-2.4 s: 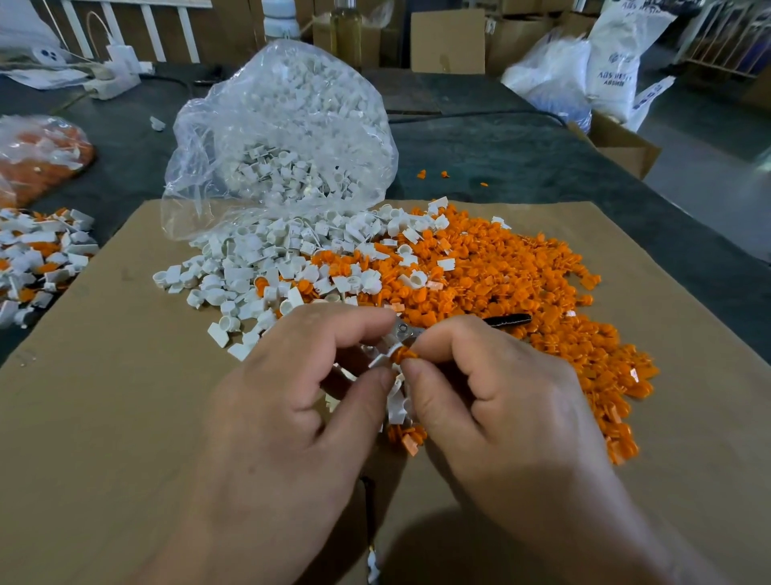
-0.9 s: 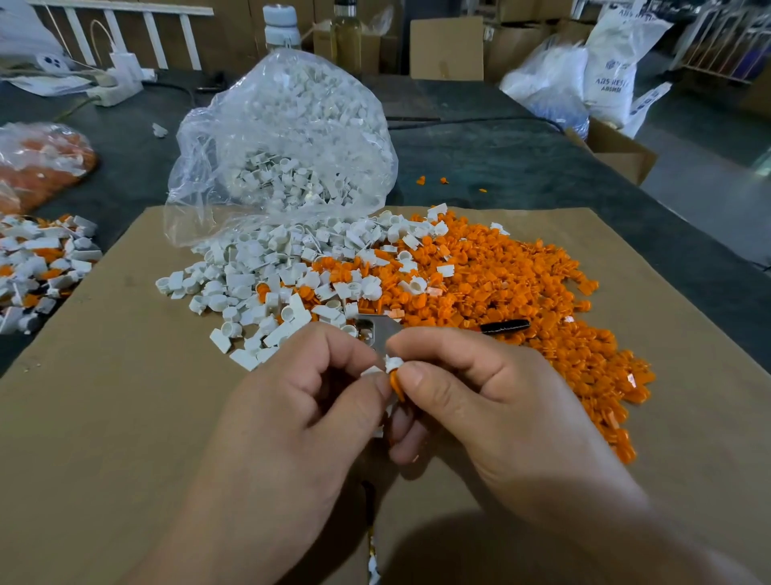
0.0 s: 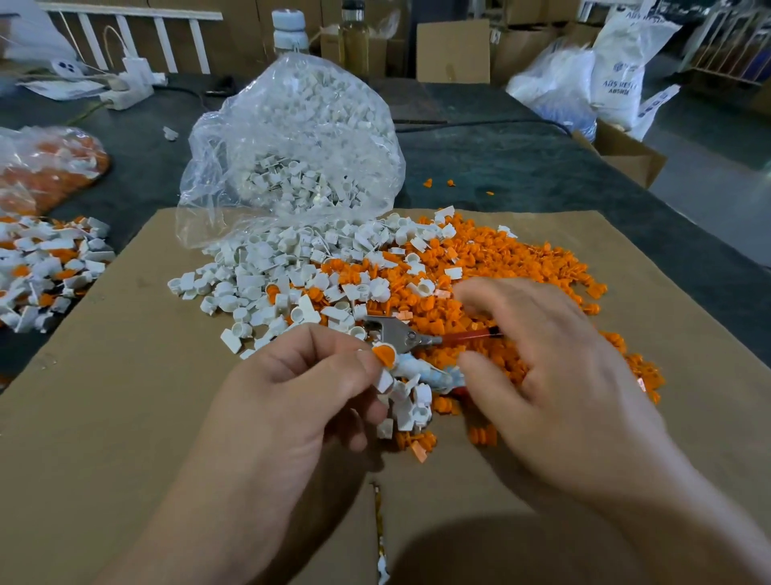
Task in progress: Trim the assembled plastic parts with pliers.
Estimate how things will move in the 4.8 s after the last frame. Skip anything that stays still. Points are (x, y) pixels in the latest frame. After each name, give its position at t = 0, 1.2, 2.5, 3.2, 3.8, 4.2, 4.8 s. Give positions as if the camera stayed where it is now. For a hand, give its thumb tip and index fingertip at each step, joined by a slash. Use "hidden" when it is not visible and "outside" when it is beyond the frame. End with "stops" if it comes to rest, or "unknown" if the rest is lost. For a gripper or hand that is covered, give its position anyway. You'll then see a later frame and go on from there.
red-handled pliers with tape wrap: (422, 357) (416, 337) (426, 355) (428, 345) (422, 350) stops
joined white and orange plastic part: (383, 362) (319, 309) (354, 320) (349, 354) (405, 359) (413, 374) (423, 398)
left hand: (383, 373)/(379, 379) (334, 324)/(316, 323) (345, 334)/(346, 339) (333, 351)/(336, 366) (418, 363)/(395, 351) (418, 382)/(414, 355) (415, 380)/(421, 376)
right hand: (461, 351)/(441, 287) (458, 391)/(432, 330) (455, 391)/(446, 377) (446, 376)/(456, 332) (406, 367)/(413, 366) (422, 365)/(422, 382) (415, 380)/(433, 434)

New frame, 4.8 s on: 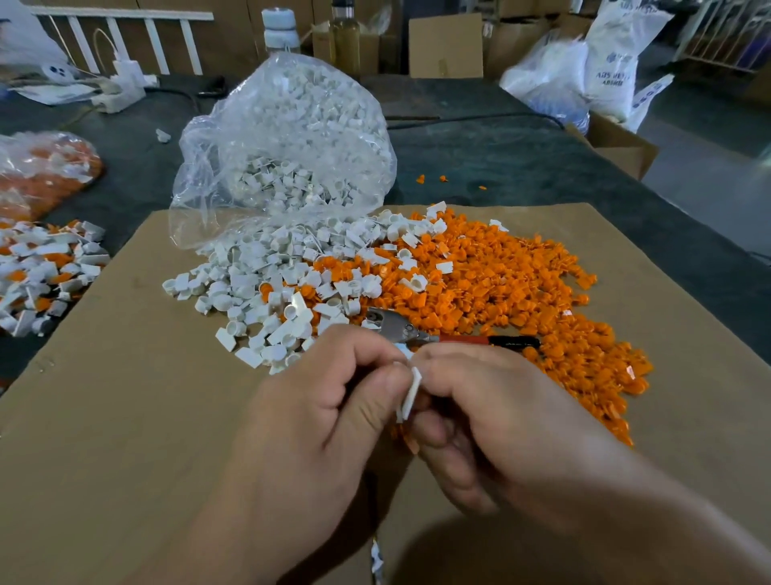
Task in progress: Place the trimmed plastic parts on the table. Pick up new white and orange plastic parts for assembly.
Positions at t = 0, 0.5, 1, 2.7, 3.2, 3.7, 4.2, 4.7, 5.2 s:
small orange plastic plug: hidden hidden hidden hidden (387, 365) (396, 354) (399, 351) (393, 353) (407, 364)
left hand: (402, 371)/(408, 367) (394, 368)/(406, 366) (387, 358)/(395, 371) unknown
right hand: (404, 372)/(421, 423) (400, 362)/(425, 414) (395, 384)/(408, 416) unknown

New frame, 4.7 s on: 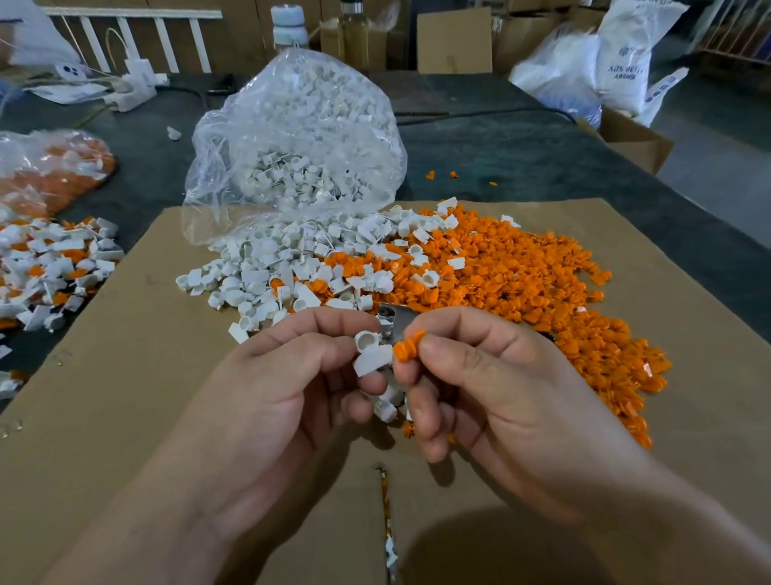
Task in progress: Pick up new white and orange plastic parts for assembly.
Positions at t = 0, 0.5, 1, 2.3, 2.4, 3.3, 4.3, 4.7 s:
small orange plastic plug: (408, 347) (424, 359) (422, 343) (403, 373) (402, 375) (389, 381) (409, 387) (409, 380)
white plastic ring with tab: (372, 355) hidden hidden (393, 366) (393, 370) (381, 374) (404, 370) (404, 366)
left hand: (353, 360)/(386, 340) (385, 364)/(399, 335) (436, 358)/(433, 343) (397, 379)/(409, 332) (396, 382)/(409, 343) (390, 402)/(389, 351) (403, 378)/(420, 364) (404, 376)/(416, 370)
right hand: (419, 345)/(396, 351) (408, 345)/(396, 362) (415, 333)/(410, 364) (406, 375)/(412, 384) (404, 381)/(410, 389) (391, 389)/(375, 374) (410, 373)/(402, 355) (418, 372)/(403, 361)

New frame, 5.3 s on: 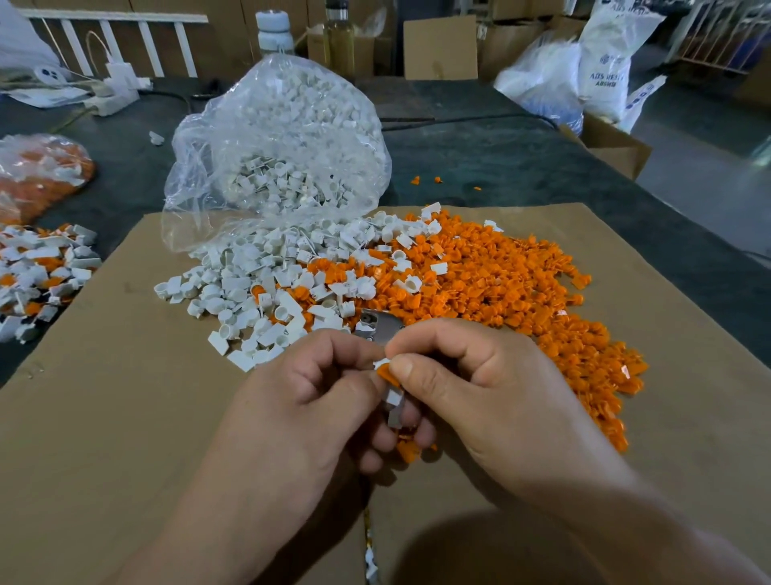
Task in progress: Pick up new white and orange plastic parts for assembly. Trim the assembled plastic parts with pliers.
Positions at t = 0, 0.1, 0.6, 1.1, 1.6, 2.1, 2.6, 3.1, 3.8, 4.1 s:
red-handled pliers with tape wrap: (385, 326) (385, 326) (407, 361) (436, 323) (405, 352) (407, 357) (420, 366) (418, 365) (418, 374) (417, 363)
small orange plastic plug: (388, 374) (381, 362) (355, 348) (316, 320) (323, 316) (334, 323) (347, 330) (349, 331) (347, 333) (318, 326)
white plastic ring with tab: (390, 386) (386, 379) (361, 364) (328, 332) (331, 325) (335, 329) (350, 355) (350, 356) (351, 360) (325, 342)
left hand: (375, 373)/(396, 369) (375, 372)/(385, 370) (346, 357)/(363, 334) (309, 333)/(326, 308) (314, 326)/(325, 302) (336, 331)/(333, 299) (325, 344)/(353, 309) (328, 346)/(349, 308) (324, 347)/(340, 309) (305, 331)/(325, 310)
right hand: (395, 360)/(384, 363) (426, 346)/(408, 336) (465, 407)/(426, 313) (455, 354)/(449, 310) (441, 394)/(403, 330) (447, 396)/(404, 345) (440, 386)/(423, 380) (437, 386)/(422, 376) (424, 390)/(458, 392) (413, 388)/(426, 353)

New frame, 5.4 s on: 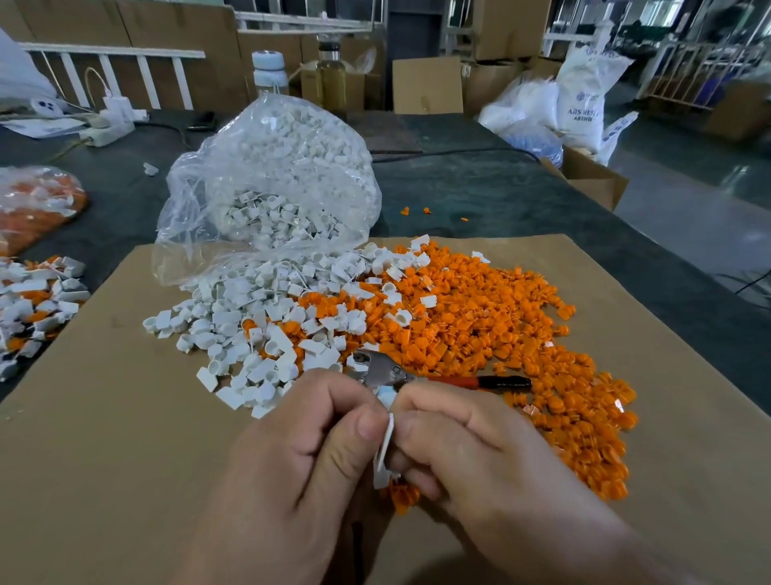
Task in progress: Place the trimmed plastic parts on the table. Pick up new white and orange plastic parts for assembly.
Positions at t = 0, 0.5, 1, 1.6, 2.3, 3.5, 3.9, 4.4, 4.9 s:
white plastic ring with tab: (384, 444) (366, 416) (372, 432) (88, 307) hidden hidden hidden hidden hidden
white plastic ring with tab: hidden hidden hidden hidden hidden hidden hidden (392, 414) (369, 392)
right hand: (387, 425)/(394, 478) (367, 423)/(385, 442) (377, 412)/(391, 470) (366, 438)/(394, 445) (363, 456)/(359, 406) (385, 435)/(405, 445) (388, 411)/(403, 426) (400, 381)/(392, 394) (396, 386)/(390, 387)

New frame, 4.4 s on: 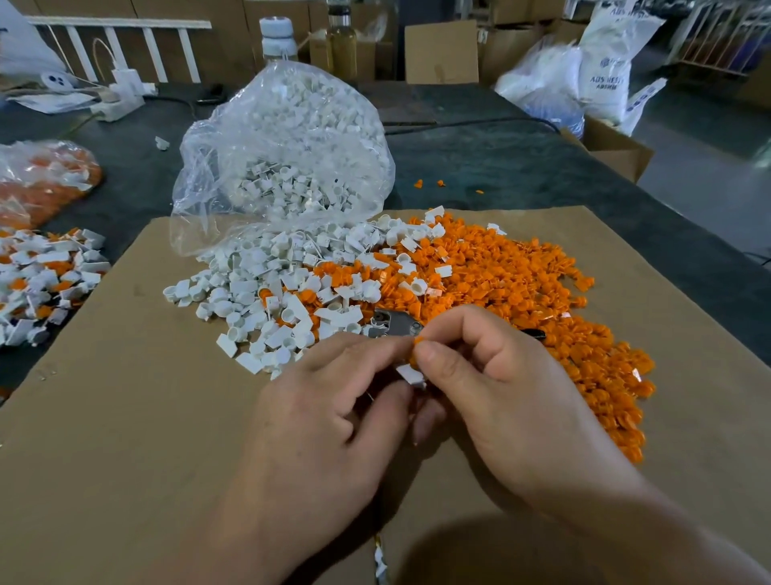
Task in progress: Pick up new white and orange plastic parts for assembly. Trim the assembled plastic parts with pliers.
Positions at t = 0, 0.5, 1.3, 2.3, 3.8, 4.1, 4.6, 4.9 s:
red-handled pliers with tape wrap: (402, 324) (402, 324) (402, 324) (402, 324) (418, 348) (418, 351) (425, 333) (414, 354)
small orange plastic plug: (417, 347) (409, 345) (405, 347) (402, 361) (346, 337) (342, 335) (314, 308) (339, 318)
white plastic ring with tab: (410, 375) (388, 353) (373, 344) (390, 354) (328, 330) (324, 328) (295, 306) (317, 313)
left hand: (401, 376)/(422, 342) (428, 379)/(406, 332) (396, 369)/(389, 341) (407, 378)/(400, 360) (342, 349)/(335, 346) (342, 348)/(335, 348) (323, 331)/(311, 326) (341, 344)/(333, 340)
right hand: (417, 344)/(411, 356) (415, 348)/(409, 348) (416, 353)/(401, 371) (407, 362)/(409, 372) (437, 375)/(436, 299) (435, 379)/(428, 313) (449, 372)/(437, 337) (438, 395)/(412, 346)

